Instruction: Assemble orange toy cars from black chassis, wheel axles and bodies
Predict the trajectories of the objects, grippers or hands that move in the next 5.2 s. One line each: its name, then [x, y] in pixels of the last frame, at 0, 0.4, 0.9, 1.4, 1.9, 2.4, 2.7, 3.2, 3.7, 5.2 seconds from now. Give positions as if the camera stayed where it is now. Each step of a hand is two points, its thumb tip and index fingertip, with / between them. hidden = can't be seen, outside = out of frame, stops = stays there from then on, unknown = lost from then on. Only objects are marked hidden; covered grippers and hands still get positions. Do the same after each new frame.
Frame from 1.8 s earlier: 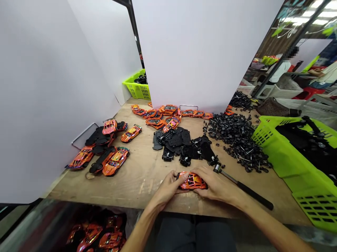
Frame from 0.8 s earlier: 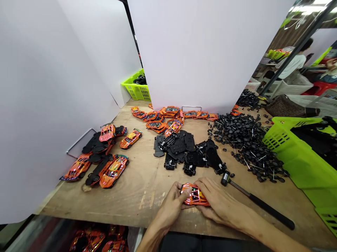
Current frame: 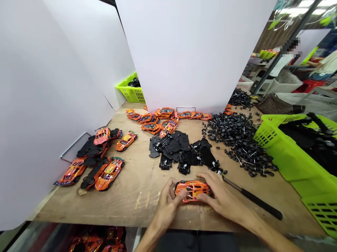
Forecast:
orange toy car body: [193, 191] [202, 193] [204, 193] [205, 193] [205, 203] [201, 202] [203, 203] [203, 191] [203, 194] [207, 172]
black car chassis: hidden [203, 187] [206, 186] [209, 185] [201, 197] [190, 184] [194, 186] [192, 175] [185, 178] [195, 169]
left hand: [188, 187]/[183, 186] [203, 199]/[202, 195] [206, 200]/[206, 196] [208, 202]/[205, 192] [202, 194]/[205, 188] [188, 176]/[197, 175] [193, 183]/[198, 177] [191, 177]/[189, 170] [180, 170]/[186, 162] [198, 165]/[195, 166]
right hand: [196, 198]/[195, 181] [208, 199]/[205, 189] [207, 192]/[206, 188] [216, 193]/[215, 181] [215, 201]/[211, 196] [223, 201]/[209, 204] [213, 204]/[208, 195] [195, 205]/[203, 191] [200, 202]/[208, 196] [204, 186]/[202, 170]

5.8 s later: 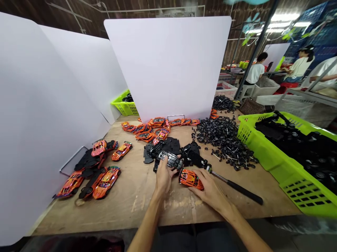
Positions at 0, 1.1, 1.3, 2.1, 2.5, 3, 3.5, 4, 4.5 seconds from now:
black car chassis: [170, 160] [172, 183] [178, 192] [221, 155] [277, 187] [274, 188] stops
black car chassis: hidden hidden hidden [174, 143] [176, 141] [174, 139] [170, 170] [173, 190] [192, 202]
left hand: [169, 154]/[172, 153] [174, 189]/[170, 181] [179, 198]/[177, 190] [180, 149]/[177, 140] [181, 146]/[180, 140] [163, 132]/[170, 138] [166, 162]/[167, 163] [163, 183]/[164, 185] [185, 195]/[184, 186]
right hand: [191, 187]/[190, 171] [204, 183]/[200, 171] [204, 183]/[200, 174] [233, 160]/[231, 159] [291, 194]/[289, 197] [249, 187]/[246, 182] [198, 159]/[199, 152] [207, 172]/[203, 168] [186, 214]/[182, 199]

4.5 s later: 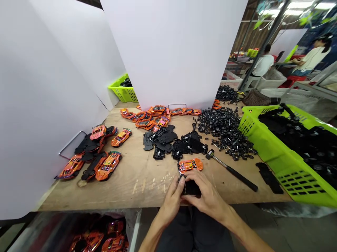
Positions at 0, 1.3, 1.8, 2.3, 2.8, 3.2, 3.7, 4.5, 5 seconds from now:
orange toy car body: [191, 165] [203, 173] [186, 180] [185, 178] [189, 175] [190, 179] [195, 180] [191, 178] [195, 177]
black car chassis: [191, 188] [187, 180] [184, 187] [187, 178] [189, 170] [190, 175] [190, 174] [190, 173] [195, 172]
left hand: [184, 180]/[183, 173] [181, 169]/[182, 173] [182, 173]/[182, 176] [181, 171]/[181, 176] [183, 177]/[183, 173] [189, 179]/[191, 179] [196, 185]/[195, 181] [189, 174]/[189, 177] [192, 181]/[194, 164]
right hand: [184, 197]/[182, 184] [206, 180]/[201, 166] [194, 185]/[184, 175] [185, 188]/[183, 175] [195, 175]/[195, 169] [195, 176]/[195, 175] [195, 180]/[197, 175] [196, 177]/[193, 173] [196, 175]/[195, 172]

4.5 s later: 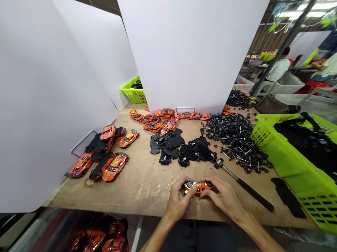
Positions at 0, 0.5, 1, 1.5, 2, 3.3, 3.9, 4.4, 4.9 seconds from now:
orange toy car body: [198, 188] [203, 187] [192, 221] [186, 233] [184, 186] [181, 185] [192, 170] [194, 185] [192, 183]
black car chassis: [198, 182] [203, 181] [200, 224] [194, 236] [186, 180] [185, 179] [190, 176] [194, 190] [193, 188]
black-handled hammer: [243, 184] [243, 184] [241, 179] [235, 201] [222, 192] [225, 196] [234, 189] stops
left hand: [197, 183]/[196, 186] [200, 191]/[203, 172] [199, 246]/[199, 232] [198, 228]/[202, 232] [192, 181]/[182, 176] [192, 176]/[179, 174] [191, 178]/[186, 166] [187, 190]/[188, 185] [186, 188]/[185, 184]
right hand: [204, 187]/[201, 182] [204, 185]/[204, 181] [235, 177]/[238, 178] [226, 197]/[216, 183] [215, 189]/[205, 176] [220, 191]/[209, 178] [200, 187]/[203, 176] [203, 188]/[204, 181] [205, 186]/[204, 181]

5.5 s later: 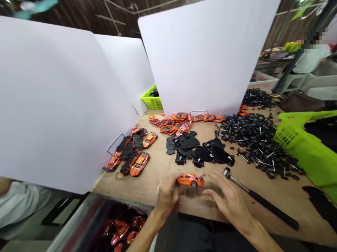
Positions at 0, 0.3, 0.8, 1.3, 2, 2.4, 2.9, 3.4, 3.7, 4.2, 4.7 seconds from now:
orange toy car body: [190, 181] [125, 142] [129, 137] stops
black car chassis: [223, 157] [223, 157] [218, 151] [224, 151] [211, 179] [195, 176] [194, 175] [177, 183] [177, 185] [196, 189] [203, 185]
orange toy car body: [199, 118] [199, 118] [199, 118] [199, 118] [199, 118] [199, 118] [198, 115] [211, 192] [216, 192] [205, 185] [201, 184]
wheel axle with black wheels: hidden hidden hidden [244, 152] [203, 178] [192, 177] [191, 177] [174, 180] [175, 181] hidden hidden
left hand: [175, 183]/[182, 173] [127, 150]/[127, 142] [188, 126]/[184, 121] [215, 149]/[211, 155] [201, 173]/[198, 178] [195, 174]/[187, 177] [193, 175]/[188, 178] [177, 178]/[170, 181] [179, 180]/[173, 183] [193, 174]/[196, 180] [198, 178]/[194, 182]
right hand: [208, 188]/[204, 172] [223, 166]/[220, 159] [218, 155]/[216, 145] [237, 155]/[233, 147] [207, 186]/[205, 177] [201, 150]/[197, 142] [203, 118]/[200, 118] [218, 196]/[210, 189] [217, 207]/[215, 187] [204, 196]/[202, 180] [201, 197]/[199, 180]

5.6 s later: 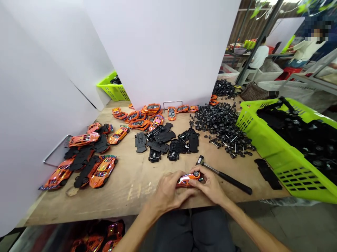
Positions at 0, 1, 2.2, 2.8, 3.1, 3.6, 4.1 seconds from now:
black-handled hammer: [223, 176] [223, 176] [223, 176] [218, 168] [217, 180] [221, 178] [225, 176]
black car chassis: [190, 175] [189, 170] [182, 183] [182, 175] [181, 176] [181, 175] [182, 173]
orange toy car body: [190, 180] [189, 175] [177, 179] [177, 185] [175, 187] [175, 186] [185, 187]
left hand: [192, 186]/[190, 179] [186, 174]/[184, 174] [190, 185]/[186, 182] [185, 173]/[179, 173] [185, 173]/[178, 173] [184, 171]/[177, 172] [186, 176]/[184, 163]
right hand: [189, 180]/[190, 175] [194, 176]/[192, 170] [208, 168]/[210, 167] [208, 166]/[200, 160] [206, 174]/[196, 168] [206, 171]/[199, 167] [208, 168]/[207, 160]

